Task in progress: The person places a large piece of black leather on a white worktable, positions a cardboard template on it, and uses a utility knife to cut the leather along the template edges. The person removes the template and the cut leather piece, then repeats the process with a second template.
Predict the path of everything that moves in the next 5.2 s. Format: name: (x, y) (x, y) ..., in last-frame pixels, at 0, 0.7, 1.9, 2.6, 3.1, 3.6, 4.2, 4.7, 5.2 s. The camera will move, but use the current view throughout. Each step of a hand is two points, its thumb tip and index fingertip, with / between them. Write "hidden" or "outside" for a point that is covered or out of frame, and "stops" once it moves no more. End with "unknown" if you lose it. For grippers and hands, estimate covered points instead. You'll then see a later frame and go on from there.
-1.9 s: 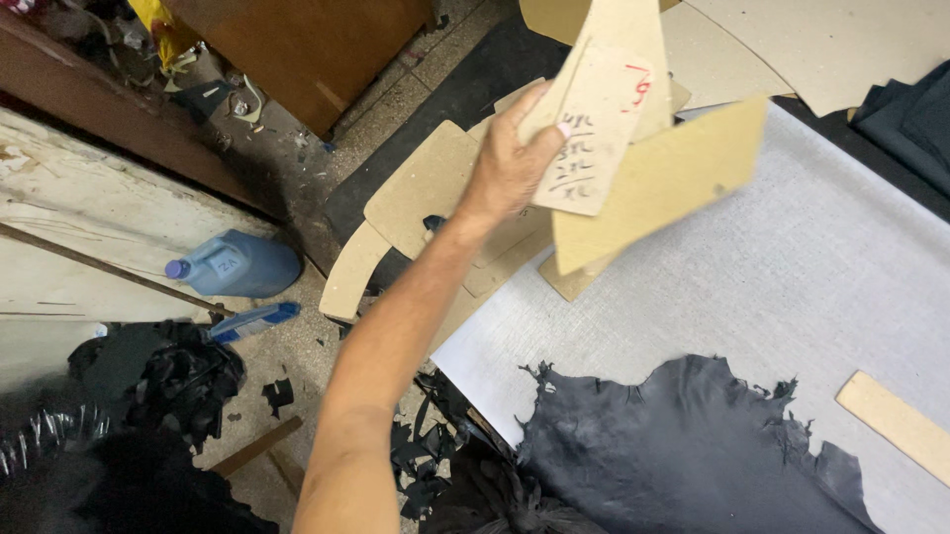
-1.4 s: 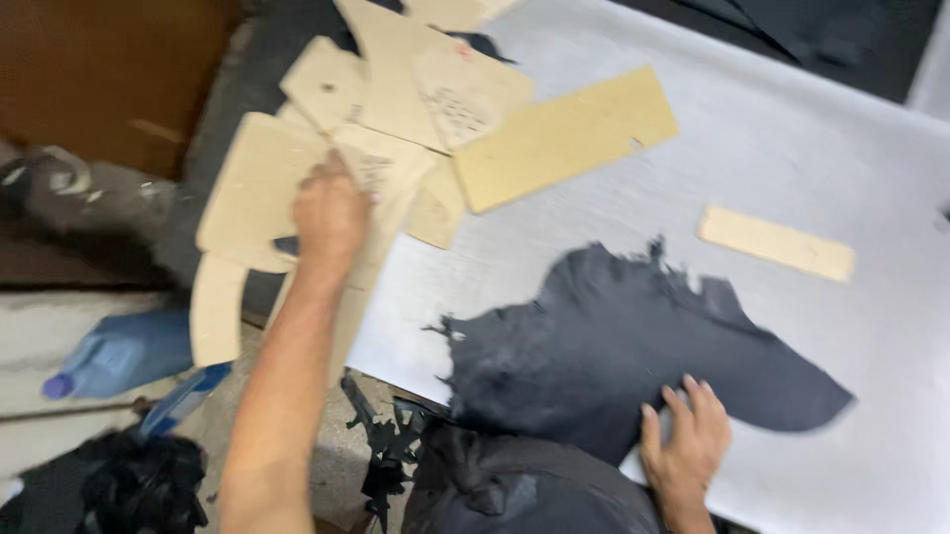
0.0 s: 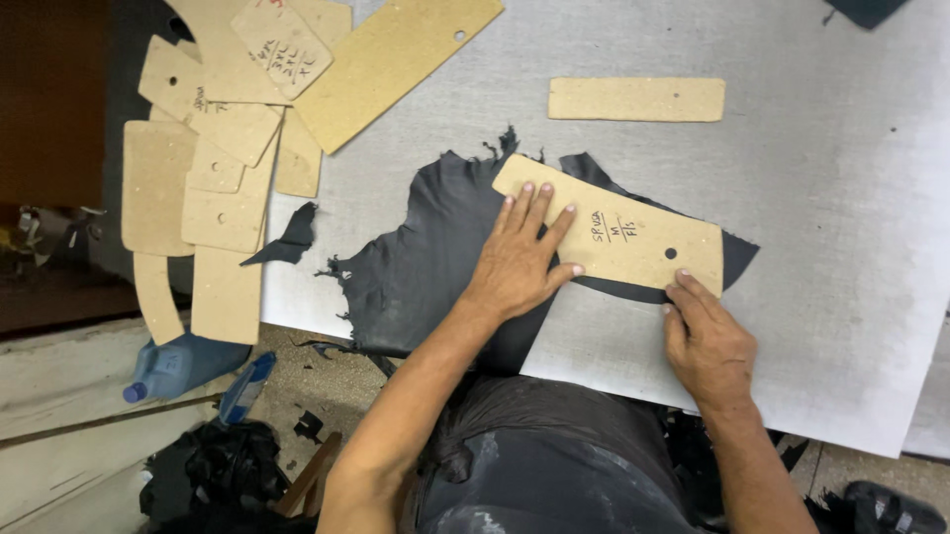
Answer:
tapered cardboard template marked M F/S: (620, 233) (599, 232) (595, 233) (595, 232) (590, 234) (588, 239) (578, 235) (569, 238) (583, 234)
left hand: (583, 270)/(565, 209) (531, 244)/(542, 214) (555, 252)/(551, 202) (558, 257)/(548, 202) (565, 258)/(549, 200) (562, 263)/(548, 204) (553, 268)/(530, 202) (549, 267)/(523, 199) (556, 266)/(531, 195)
right hand: (670, 305)/(672, 290) (656, 303)/(659, 288) (652, 300)/(656, 286) (651, 279)/(656, 260) (548, 172)/(556, 161) (568, 220)/(569, 202) (627, 317)/(652, 283) outside unknown

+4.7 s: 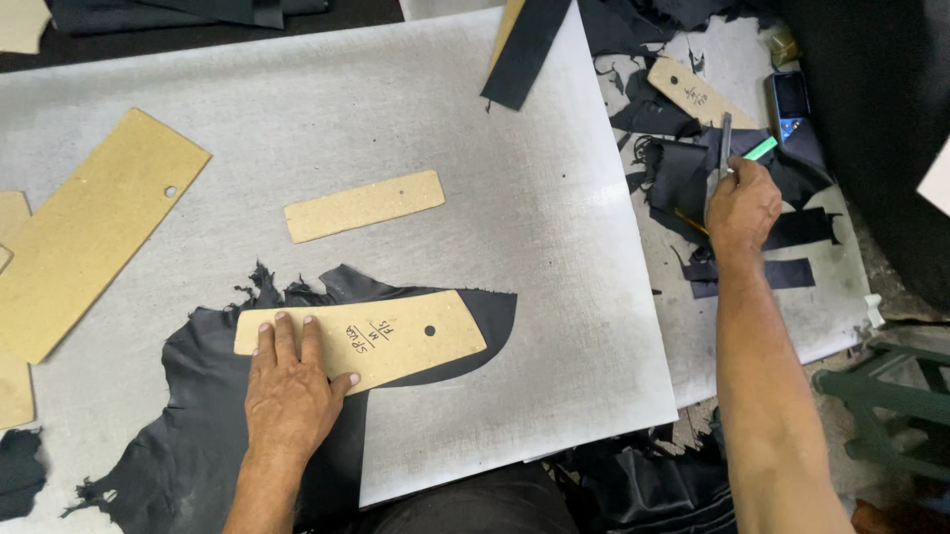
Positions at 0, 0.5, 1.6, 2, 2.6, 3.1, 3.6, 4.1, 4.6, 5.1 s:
tapered cardboard template marked M F/S: (368, 338) (392, 323) (451, 306) (452, 308) (412, 327) (396, 334) (397, 329) (427, 323) (469, 311) (471, 310)
metal utility knife: (724, 148) hidden (225, 304) (251, 282) (309, 316) (467, 305) (506, 391) (442, 417) (369, 403) (294, 388)
left hand: (358, 374)/(307, 319) (364, 370)/(313, 313) (369, 361)/(327, 313) (378, 365)/(335, 313) (382, 375)/(326, 319) (439, 349)/(441, 312) (455, 348)/(457, 304) (327, 317)/(332, 311) (357, 310)/(343, 300) (373, 306)/(361, 305)

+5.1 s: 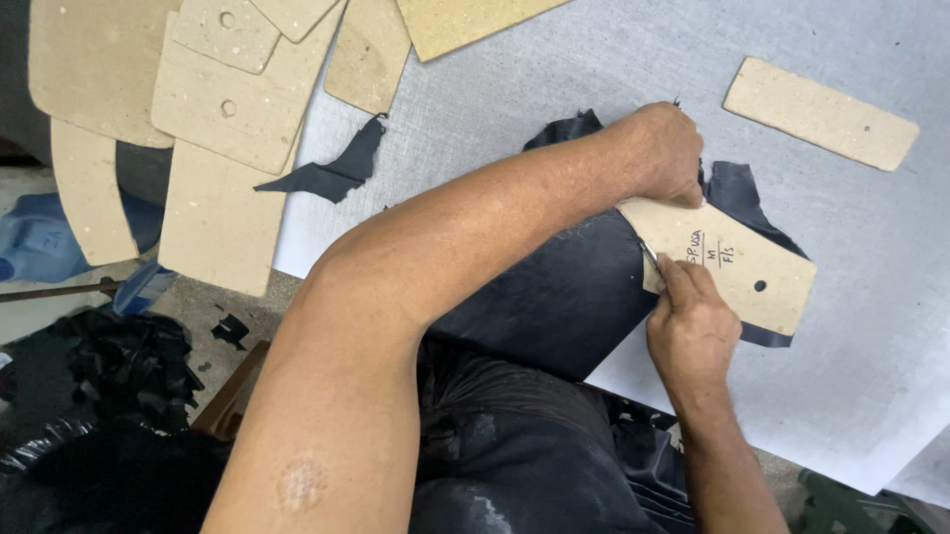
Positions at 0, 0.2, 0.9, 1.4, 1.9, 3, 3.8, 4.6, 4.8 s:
black leather hide: (549, 309) (549, 309) (549, 309) (549, 309) (549, 309) (588, 310) (566, 302) (566, 282) (569, 286)
tapered cardboard template marked M F/S: (710, 257) (706, 253) (687, 251) (648, 236) outside stops
metal utility knife: (653, 260) (652, 296) (651, 298) (786, 344) (729, 283) (789, 314) (840, 324) (757, 303) (749, 285)
tapered black leather panel: hidden hidden hidden hidden (711, 272) (700, 265) (709, 275) (738, 328) outside
left hand: (683, 203)/(660, 190) (670, 196)/(654, 192) (657, 265)/(708, 223) (627, 232)/(679, 202) (905, 213)/(935, 191) (614, 208)/(624, 171) (644, 182)/(636, 167) (643, 165)/(626, 162) (642, 164)/(626, 158)
right hand: (669, 280)/(658, 257) (660, 318)/(658, 293) (687, 330)/(669, 296) (797, 379)/(801, 352) (721, 298)/(733, 307) (773, 313)/(785, 328) (799, 318)/(828, 331) (763, 324)/(752, 318) outside

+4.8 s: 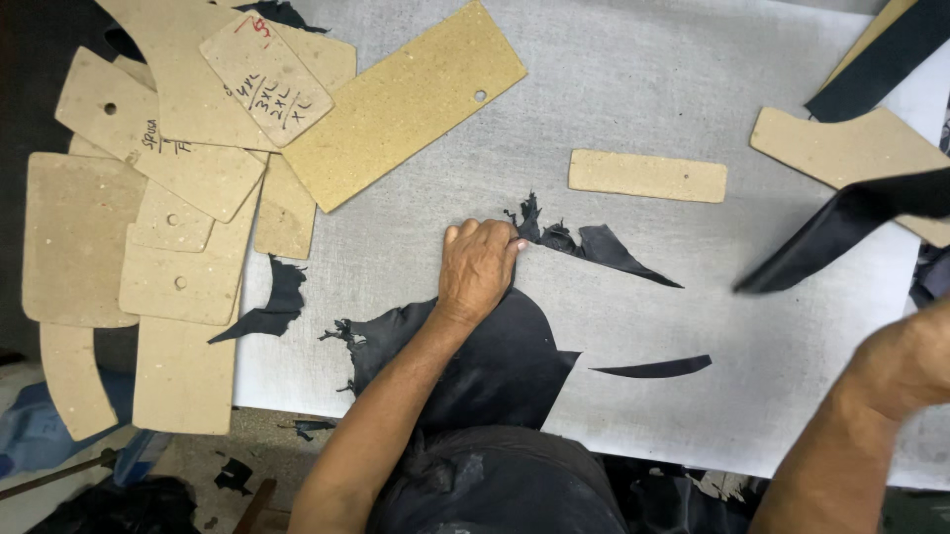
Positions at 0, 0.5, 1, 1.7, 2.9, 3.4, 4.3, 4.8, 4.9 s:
black leather hide: (482, 363) (480, 347) (458, 354) (463, 385) (611, 404) (641, 276) (597, 264) (559, 273) (551, 280)
metal utility knife: (657, 320) (635, 289) (655, 491) (505, 436) (739, 382) (929, 292) (793, 357) (750, 382) (738, 384)
tapered black leather panel: (846, 223) (834, 173) stops
ragged black leather offcut: (597, 246) (601, 266) hidden hidden hidden hidden hidden hidden hidden
left hand: (525, 244)/(511, 242) (476, 299)/(463, 261) (413, 330)/(394, 309) (434, 419)/(438, 375) (439, 425)/(431, 420) (578, 115)/(572, 95) (305, 294)/(287, 296) (238, 259)/(197, 245) (217, 272)/(175, 257)
right hand: (875, 260)/(887, 260) (630, 309)/(645, 312) (660, 515)/(667, 513) (510, 439)/(503, 429) (723, 385)/(718, 381) (897, 312)/(929, 309) (767, 358)/(782, 376) (726, 381)/(745, 408) (715, 388)/(733, 410)

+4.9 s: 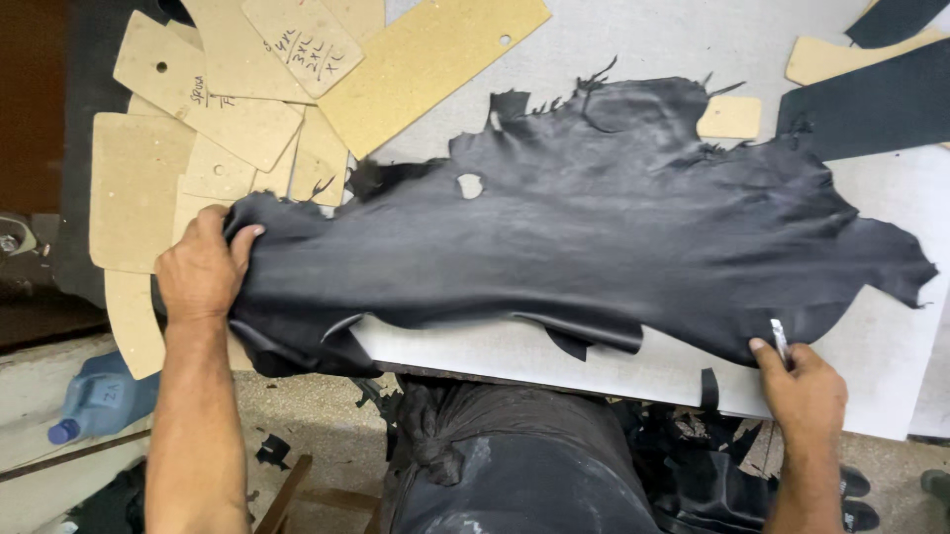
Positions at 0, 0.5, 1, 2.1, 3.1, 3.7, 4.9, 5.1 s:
black leather hide: (579, 237) (550, 251) (550, 246) (593, 258) (593, 193) (590, 208) (516, 235) (547, 228)
metal utility knife: (779, 341) (807, 347) (814, 331) (804, 241) (929, 145) (776, 300) (736, 323) (730, 327)
left hand: (257, 227)/(219, 213) (458, 333)/(445, 278) (643, 269)/(627, 201) (648, 170)/(628, 151) (734, 132)/(726, 109) (634, 337)/(649, 266) (312, 296)/(260, 293) (319, 304)/(287, 304)
right hand: (754, 344)/(774, 369) (779, 337)/(797, 345) (793, 322)/(803, 324) (811, 243)/(820, 244) (911, 175)/(926, 163) (768, 309)/(775, 307) unknown

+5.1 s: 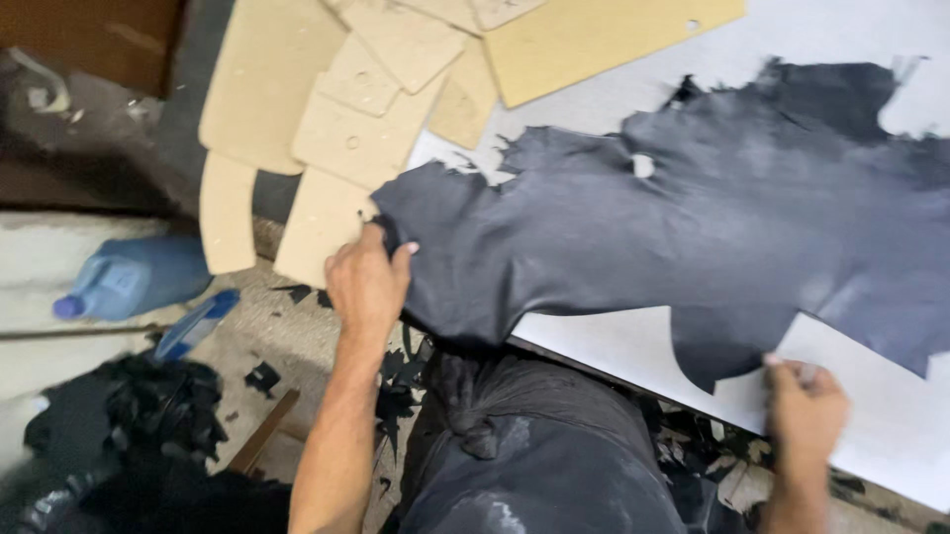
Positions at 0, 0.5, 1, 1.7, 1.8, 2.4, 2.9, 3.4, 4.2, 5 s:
black leather hide: (668, 230) (680, 228) (603, 228) (631, 209) stops
metal utility knife: (799, 371) (760, 377) (849, 371) (849, 380) (850, 381) (843, 369) (836, 351) (821, 347) (834, 341) (854, 361)
left hand: (414, 245)/(382, 237) (329, 224)/(312, 231) (325, 255)/(268, 233) (684, 310)/(747, 281) (668, 349)/(737, 330) (693, 324)/(739, 272) (655, 363)/(716, 323) (744, 334)/(780, 270) (740, 421)/(797, 366) (634, 253)/(633, 179)
right hand: (775, 359)/(778, 371) (739, 362)/(747, 371) (840, 365)/(839, 380) (841, 377)/(838, 389) (842, 378)/(838, 391) (844, 362)/(843, 373) (834, 352)/(832, 366) (826, 355)/(830, 358) (830, 358)/(831, 363) (853, 358)/(854, 367)

